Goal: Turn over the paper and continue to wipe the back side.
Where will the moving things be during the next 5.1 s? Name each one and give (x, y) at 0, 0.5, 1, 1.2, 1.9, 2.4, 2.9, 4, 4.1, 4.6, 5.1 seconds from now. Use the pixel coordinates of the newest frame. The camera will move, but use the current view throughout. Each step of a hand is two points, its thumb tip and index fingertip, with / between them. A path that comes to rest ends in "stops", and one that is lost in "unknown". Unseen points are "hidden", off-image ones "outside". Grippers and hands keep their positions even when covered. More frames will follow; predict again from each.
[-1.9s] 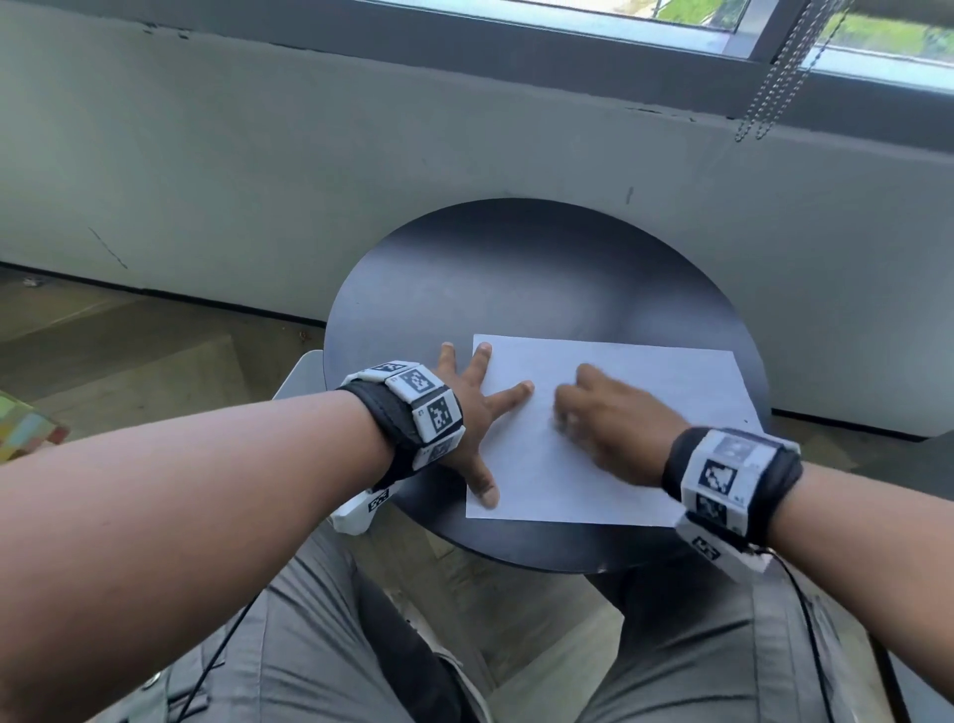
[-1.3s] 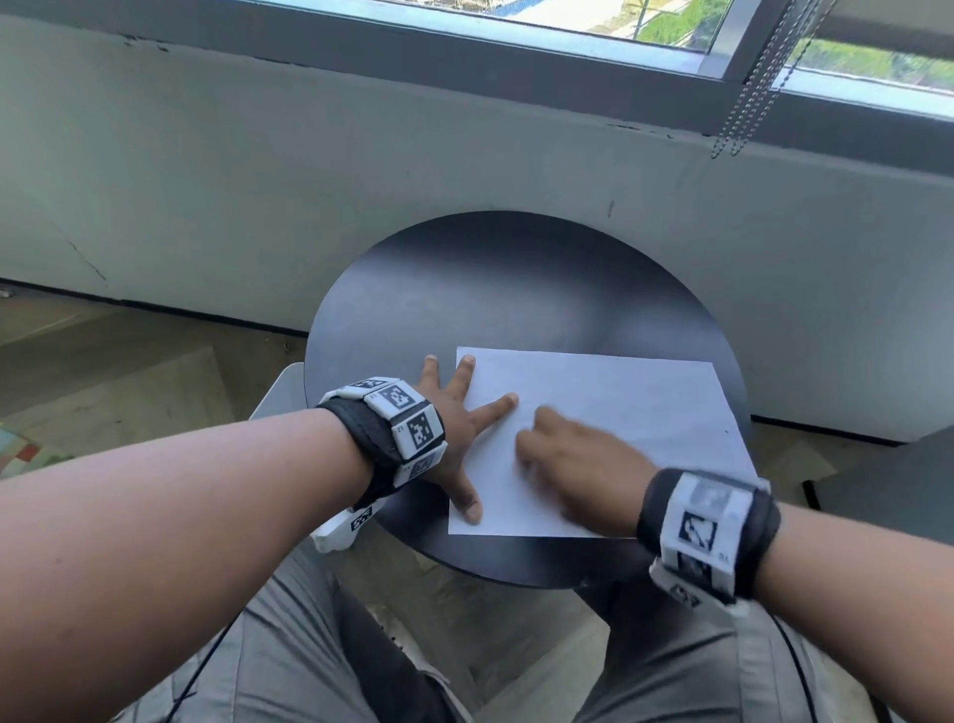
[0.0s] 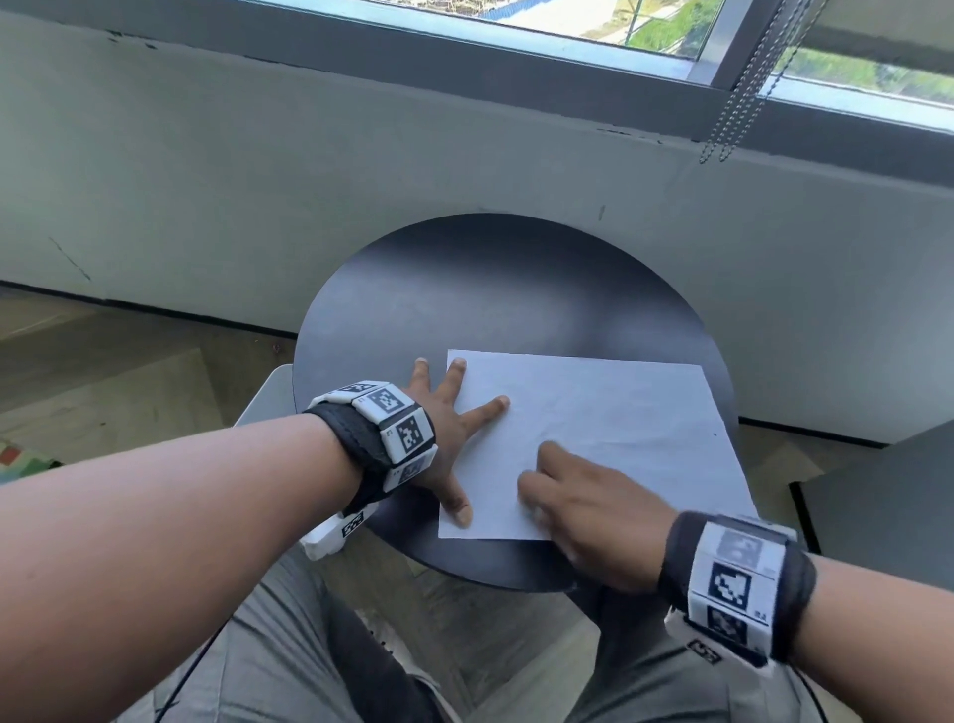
small white eraser: (531, 511) (582, 489) (523, 453) (500, 424) (502, 405) (572, 386) (579, 409) (601, 464) (599, 466) (579, 504) (616, 466)
left hand: (468, 523)/(505, 394) (469, 523)/(506, 397) (468, 537)/(476, 393) (472, 533)/(465, 386) (471, 532)/(469, 387) (470, 534)/(479, 392) (469, 534)/(496, 402) (522, 529)/(543, 417) (523, 526)/(547, 414) (517, 528)/(561, 424) (515, 530)/(573, 429)
right hand: (544, 510)/(543, 505) (602, 501)/(587, 487) (522, 448)/(527, 444) (505, 420)/(514, 416) (512, 401)/(517, 397) (583, 390)/(580, 385) (593, 408)/(591, 404) (603, 461)/(603, 456) (602, 460)/(603, 455) (583, 504)/(579, 497) (618, 461)/(613, 451)

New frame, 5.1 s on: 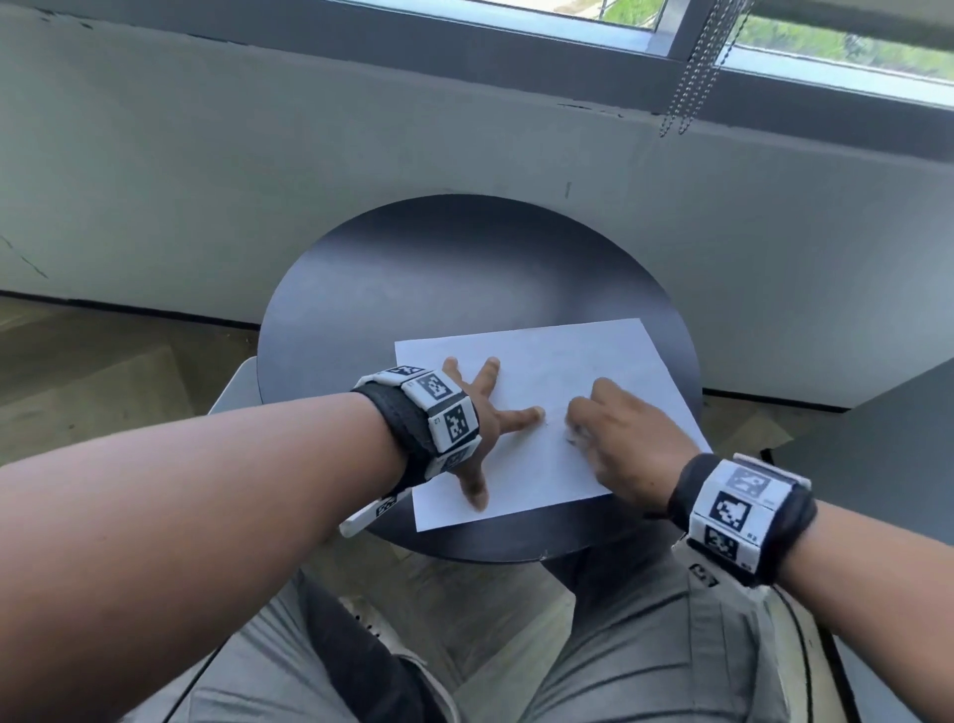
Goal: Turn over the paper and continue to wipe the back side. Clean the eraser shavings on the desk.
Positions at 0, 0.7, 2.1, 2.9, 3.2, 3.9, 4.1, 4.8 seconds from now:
white sheet of paper: (543, 414) (542, 413) (458, 448) (399, 217) (425, 259) (498, 202) (495, 231) (504, 239)
small white eraser: (572, 435) (582, 412) (588, 309) (588, 309) hidden hidden hidden (527, 259)
left hand: (485, 505)/(540, 405) (484, 507)/(542, 405) (317, 425)/(267, 440) (217, 168)/(200, 176) (318, 286)/(323, 272) (398, 317)/(427, 248) (391, 303)/(429, 266) (388, 308)/(417, 260)
right hand: (584, 433)/(578, 424) (595, 410)/(596, 409) (499, 390)/(518, 392) (523, 238)/(539, 249) (518, 301)/(525, 311) (521, 236)/(511, 243) (533, 213)/(534, 253) (536, 259)/(529, 256)

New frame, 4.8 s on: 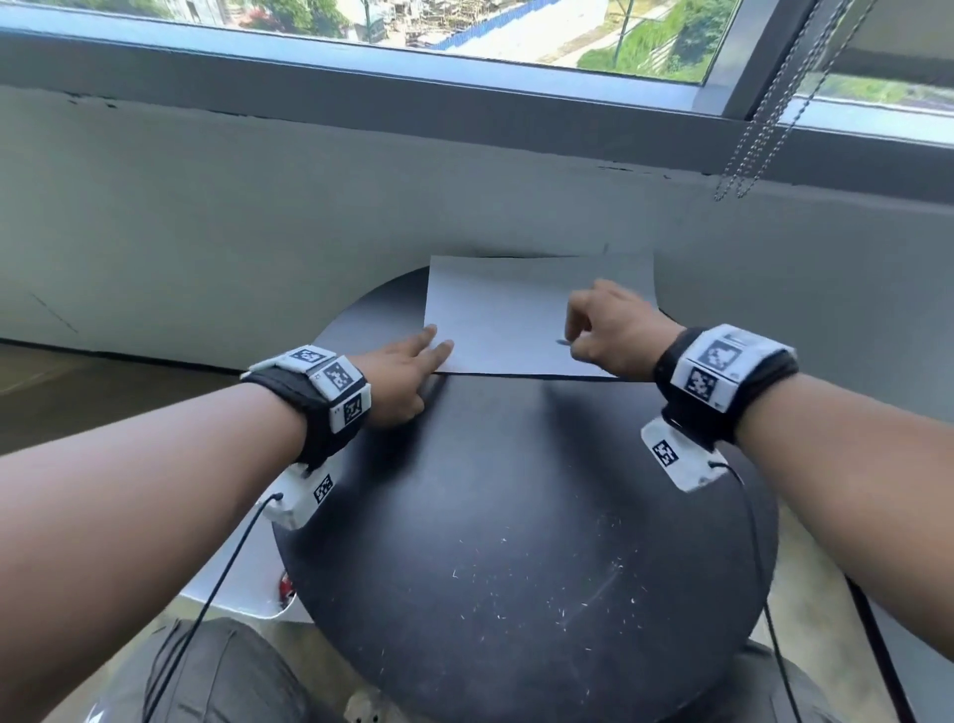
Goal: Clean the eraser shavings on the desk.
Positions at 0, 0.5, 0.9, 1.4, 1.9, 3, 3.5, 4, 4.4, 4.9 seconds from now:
left hand: (413, 397)/(444, 340) (482, 620)/(448, 501) (388, 576)/(345, 474) (418, 648)/(365, 522) (446, 539)/(410, 430) (501, 590)/(506, 492) (563, 616)/(546, 541) (547, 555)/(583, 535) (577, 560)/(592, 502) (496, 555)/(495, 481)
right hand: (578, 344)/(570, 341) (501, 455)/(491, 415) (444, 446)/(429, 408) (462, 469)/(458, 411) (506, 546)/(511, 452) (641, 512)/(642, 434) (656, 535)/(673, 459) (658, 545)/(657, 474) outside/(548, 603) (554, 645)/(562, 540)

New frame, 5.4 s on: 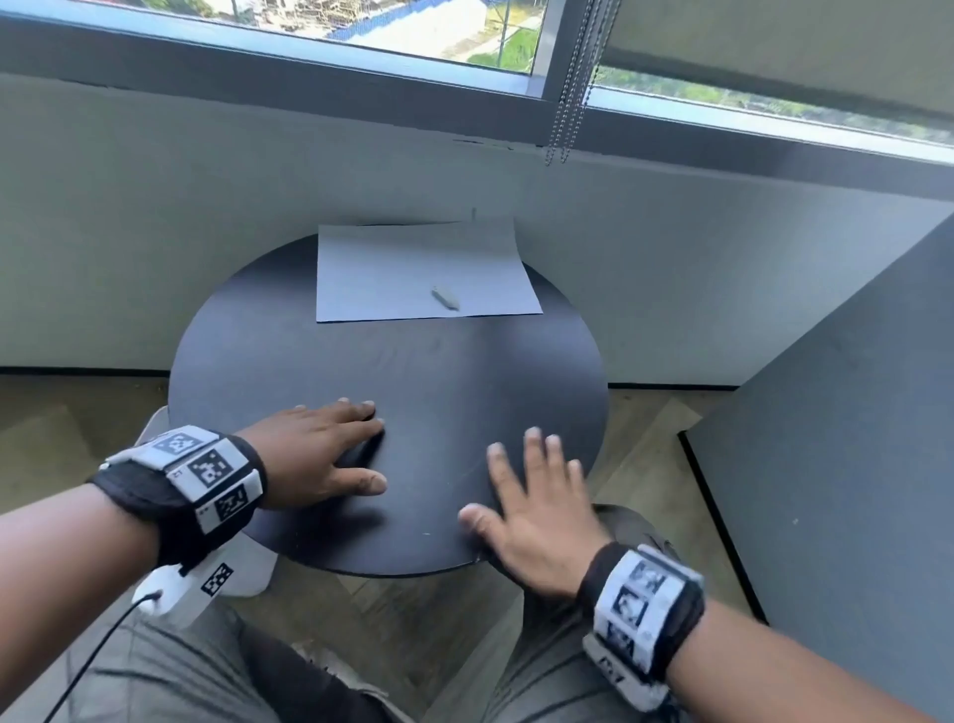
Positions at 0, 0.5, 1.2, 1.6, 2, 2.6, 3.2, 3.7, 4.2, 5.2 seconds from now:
white plastic trash bin: (224, 544) (224, 544) (224, 544) (224, 544) (224, 544) (179, 523) (207, 609) (185, 614) (226, 609) (238, 601)
left hand: (384, 479)/(385, 419) (332, 446)/(321, 397) (325, 442)/(302, 400) (264, 447)/(239, 411) (135, 433)/(94, 412) (137, 539)/(119, 552) (177, 562)/(163, 576) (180, 594)/(187, 605) (187, 596)/(202, 592) (199, 597)/(210, 590)
right hand: (477, 502)/(503, 440) (481, 462)/(512, 412) (391, 542)/(410, 449) (369, 554)/(402, 469) (439, 474)/(485, 428) (378, 517)/(402, 447) (230, 624)/(288, 504) (172, 644)/(246, 528) (313, 573)/(363, 492) (343, 586)/(362, 488)

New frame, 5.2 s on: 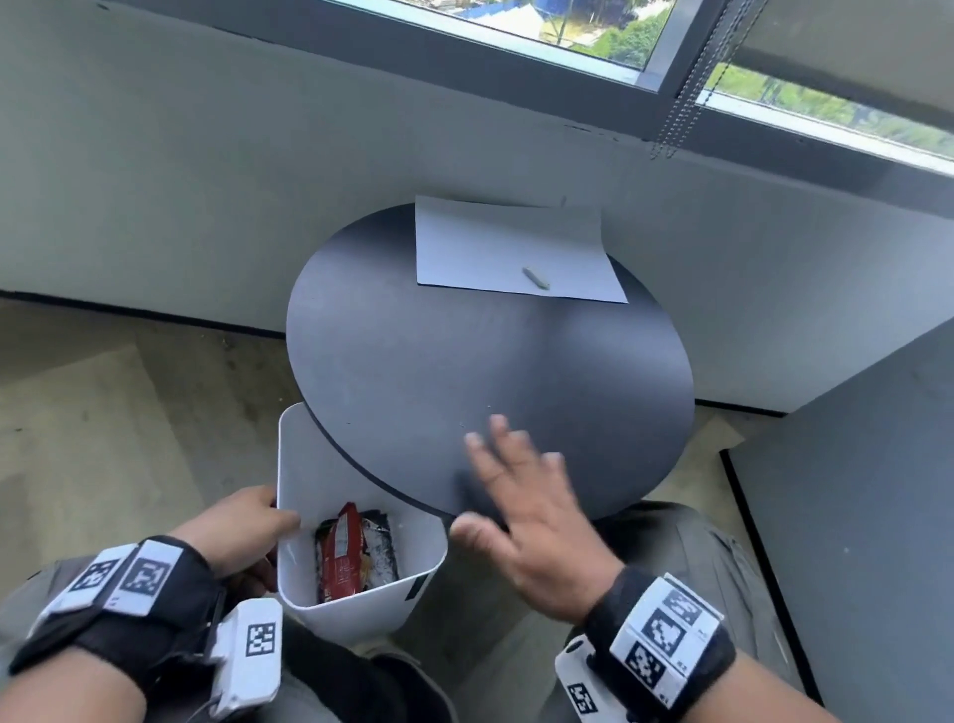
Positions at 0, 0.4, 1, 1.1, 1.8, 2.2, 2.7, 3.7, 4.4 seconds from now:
white plastic trash bin: (358, 525) (358, 524) (356, 523) (355, 525) (337, 512) (306, 500) (316, 495) (331, 504) (327, 506)
left hand: (294, 526)/(302, 522) (302, 525)/(304, 524) (287, 531)/(298, 524) (290, 527)/(299, 524) (279, 514)/(290, 511) (262, 507)/(268, 514) (261, 510)/(275, 512) (269, 512)/(279, 515) (270, 520)/(280, 519)
right hand: (467, 523)/(477, 436) (499, 497)/(511, 419) (415, 508)/(443, 405) (524, 396)/(568, 359) (420, 429)/(465, 386) (396, 409)/(443, 365) (415, 363)/(453, 354) (555, 383)/(587, 375) (516, 342)/(549, 333)

